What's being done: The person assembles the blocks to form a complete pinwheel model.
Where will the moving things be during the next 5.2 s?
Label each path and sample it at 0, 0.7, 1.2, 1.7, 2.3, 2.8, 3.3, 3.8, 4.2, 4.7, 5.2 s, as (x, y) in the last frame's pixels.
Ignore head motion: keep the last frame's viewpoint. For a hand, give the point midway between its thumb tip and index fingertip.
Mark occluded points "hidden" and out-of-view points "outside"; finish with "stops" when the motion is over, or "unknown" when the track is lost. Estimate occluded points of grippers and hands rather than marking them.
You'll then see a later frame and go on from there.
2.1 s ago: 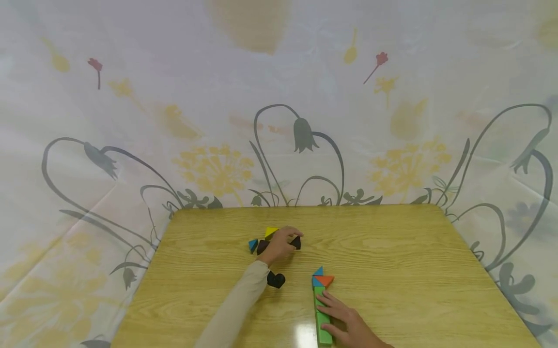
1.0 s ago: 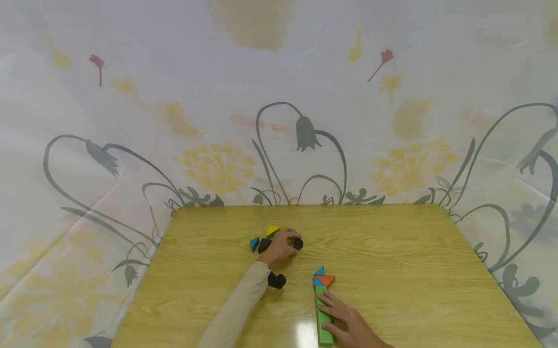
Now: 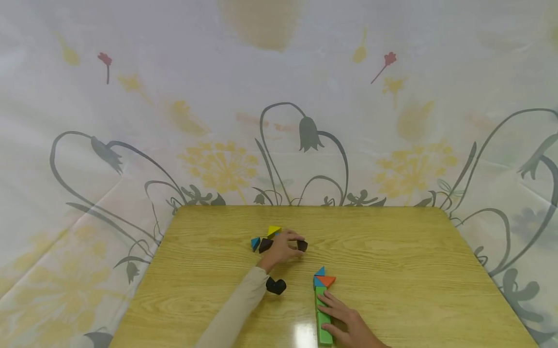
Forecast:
dark brown triangle block: (302, 246) (312, 252) (314, 258) (316, 262) stops
left hand: (306, 245) (317, 254) (319, 258) (322, 261) stops

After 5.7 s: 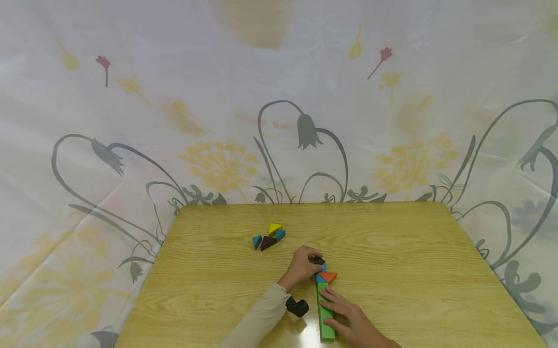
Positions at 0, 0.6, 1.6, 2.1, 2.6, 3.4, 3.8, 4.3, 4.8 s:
small blue triangle block: (280, 235) (280, 235) (281, 234) (280, 234) (282, 235) (286, 237) (287, 237) (287, 238) (294, 241)
left hand: (325, 261) (320, 254) (287, 236) (285, 235) (284, 236) (292, 234) (295, 235) (295, 237) (301, 240)

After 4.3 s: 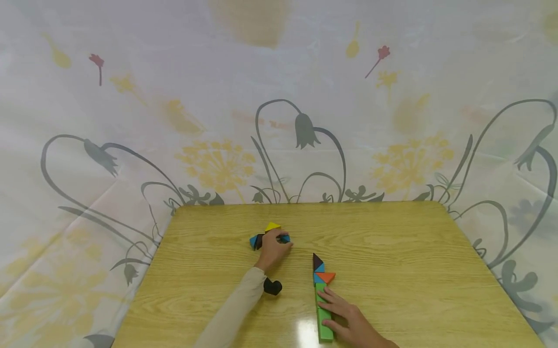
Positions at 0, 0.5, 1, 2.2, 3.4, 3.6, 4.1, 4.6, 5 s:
small blue triangle block: (285, 239) (292, 241) (298, 252) (308, 263) stops
left hand: (293, 237) (299, 241) (305, 251) (315, 261) (314, 260) (309, 254) (289, 243) (273, 238) (268, 238)

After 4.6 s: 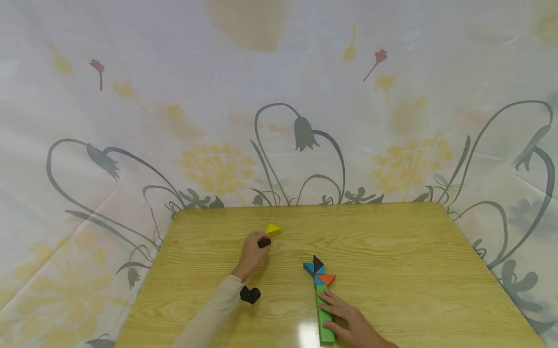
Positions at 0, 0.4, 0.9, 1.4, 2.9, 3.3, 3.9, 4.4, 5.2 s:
dark brown triangle block: (263, 242) (261, 242) (260, 241) (261, 242) (265, 246) (270, 250) (275, 254) (283, 261) (294, 266)
left hand: (273, 241) (268, 240) (267, 239) (270, 238) (276, 243) (281, 247) (287, 252) (295, 258) (306, 263)

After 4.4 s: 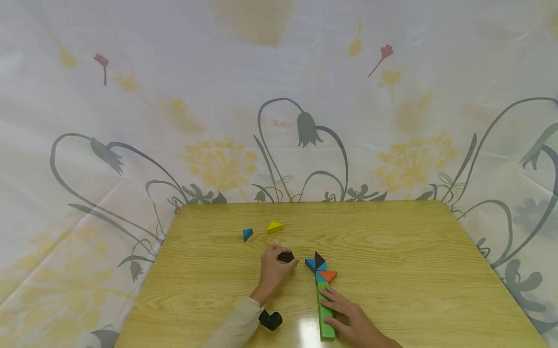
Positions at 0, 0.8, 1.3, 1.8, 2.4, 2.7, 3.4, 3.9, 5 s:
dark brown triangle block: (285, 257) (296, 263) (299, 265) (300, 266) (304, 267) stops
left hand: (297, 254) (308, 260) (311, 262) (308, 263) (306, 264) (307, 265) (299, 253) (277, 238) (254, 233)

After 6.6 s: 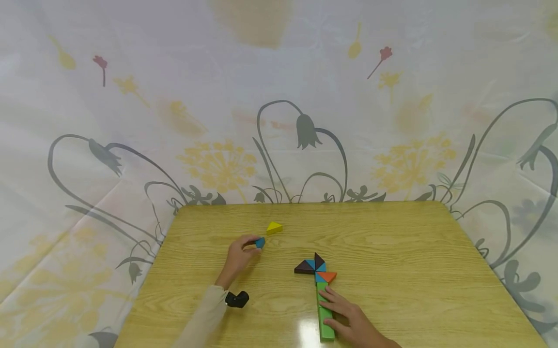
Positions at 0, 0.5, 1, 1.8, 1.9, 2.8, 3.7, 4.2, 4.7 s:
small blue triangle block: (260, 243) (268, 250) (278, 256) (294, 272) (295, 274) (305, 281) (308, 278) stops
left hand: (263, 242) (271, 250) (280, 256) (296, 271) (298, 273) (308, 281) (311, 279) stops

